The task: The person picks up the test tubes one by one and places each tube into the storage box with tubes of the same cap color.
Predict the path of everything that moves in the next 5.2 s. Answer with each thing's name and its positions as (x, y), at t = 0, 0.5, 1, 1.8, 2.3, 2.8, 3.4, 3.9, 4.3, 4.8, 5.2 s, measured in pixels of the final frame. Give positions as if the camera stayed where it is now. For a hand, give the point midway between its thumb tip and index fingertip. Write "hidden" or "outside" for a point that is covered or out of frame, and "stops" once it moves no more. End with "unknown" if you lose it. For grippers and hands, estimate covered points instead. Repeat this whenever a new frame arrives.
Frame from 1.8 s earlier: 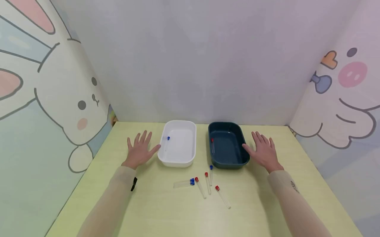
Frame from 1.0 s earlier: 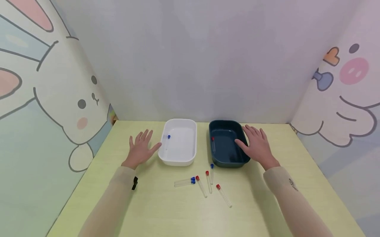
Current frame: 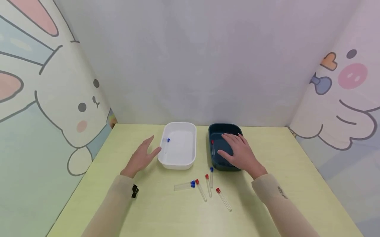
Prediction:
left hand: (155, 142) (157, 145) (158, 147) (159, 150) stops
right hand: (221, 145) (216, 149) (207, 156) (196, 173) (193, 180) (193, 187) (192, 190) (193, 194) (195, 195) (194, 192) (193, 187)

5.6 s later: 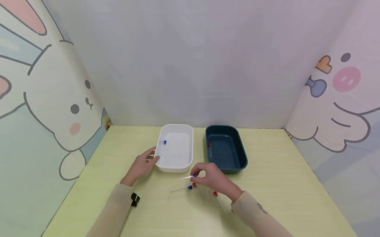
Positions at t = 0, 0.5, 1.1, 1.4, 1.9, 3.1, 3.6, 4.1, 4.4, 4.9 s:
clear test tube with blue cap: (185, 178) (187, 174) (191, 171) (193, 169) (200, 164) (198, 167) (195, 165) (195, 162) (196, 161) (194, 154)
right hand: (191, 182) (192, 175) (194, 170) (196, 170) (200, 159) (196, 169) (193, 167) (192, 164) (193, 163) (192, 156)

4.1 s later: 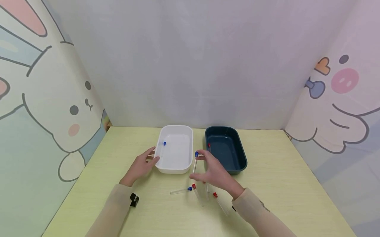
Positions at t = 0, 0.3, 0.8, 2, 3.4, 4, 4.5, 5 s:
clear test tube with blue cap: (195, 163) (196, 161) (194, 155) (185, 138) (174, 137) (170, 139) (168, 145) (167, 147)
right hand: (193, 165) (193, 164) (192, 157) (182, 140) (172, 139) (168, 141) (166, 147) (165, 149)

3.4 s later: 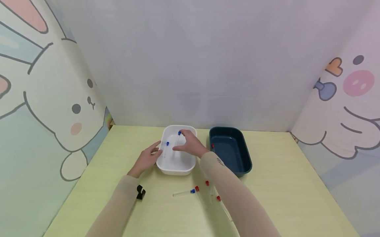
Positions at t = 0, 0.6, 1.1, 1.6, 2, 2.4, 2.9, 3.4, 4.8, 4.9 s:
clear test tube with blue cap: (178, 139) (173, 140) (171, 146) (170, 148) (170, 149) stops
right hand: (175, 140) (171, 141) (169, 148) (168, 149) (168, 150) (166, 147) (167, 141) (172, 143) (179, 157) (178, 160)

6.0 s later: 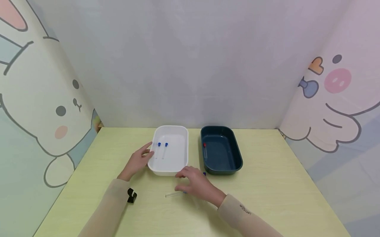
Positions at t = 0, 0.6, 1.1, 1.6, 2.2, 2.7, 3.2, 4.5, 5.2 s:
clear test tube with blue cap: (176, 194) (176, 194) (175, 194) (174, 195) (172, 193) (173, 187) (178, 181) (180, 179) (182, 173)
right hand: (175, 186) (173, 194) (172, 198) (170, 201) (166, 200) (170, 190) (171, 184) (178, 183) (181, 177)

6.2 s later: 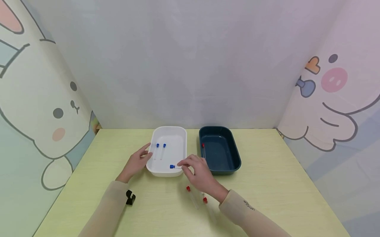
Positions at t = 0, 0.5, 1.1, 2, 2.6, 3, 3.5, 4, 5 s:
clear test tube with blue cap: (181, 167) (183, 164) (183, 164) (181, 163) (180, 162) (179, 154) (177, 143) (173, 139) (168, 145)
right hand: (179, 169) (180, 167) (180, 160) (178, 165) (178, 163) (178, 156) (175, 144) (171, 140) (166, 146)

